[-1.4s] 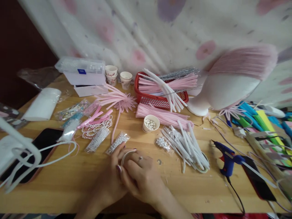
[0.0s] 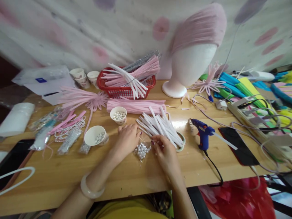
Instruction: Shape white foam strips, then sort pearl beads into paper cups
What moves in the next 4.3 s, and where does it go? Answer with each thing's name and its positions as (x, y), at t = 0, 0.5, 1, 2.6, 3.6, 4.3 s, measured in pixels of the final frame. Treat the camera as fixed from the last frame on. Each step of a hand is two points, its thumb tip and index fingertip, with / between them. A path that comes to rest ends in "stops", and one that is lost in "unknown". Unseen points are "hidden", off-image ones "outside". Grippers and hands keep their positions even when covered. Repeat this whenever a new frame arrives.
small clear bag of white pearl beads: (142, 150) (139, 145) (139, 144) (126, 136) (124, 130) (124, 133)
left hand: (139, 131)/(140, 131) (134, 130)/(136, 132) (135, 131)/(136, 131) (128, 131)/(128, 127) (124, 128)/(121, 129) (125, 130)/(125, 128)
right hand: (154, 142)/(151, 139) (152, 137)/(150, 138) (150, 128)/(137, 135) (149, 114)/(148, 125) (196, 132)/(192, 136) (157, 142)/(156, 145)

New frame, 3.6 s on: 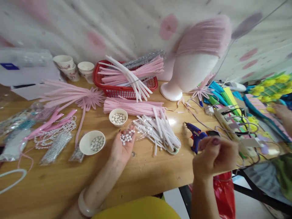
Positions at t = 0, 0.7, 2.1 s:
small clear bag of white pearl beads: (127, 137) (127, 140) (128, 150)
left hand: (123, 132)/(122, 134) (125, 134)/(125, 133) (127, 143)/(130, 142)
right hand: (200, 142)/(195, 145) (160, 149)/(157, 151) (142, 142)/(146, 152)

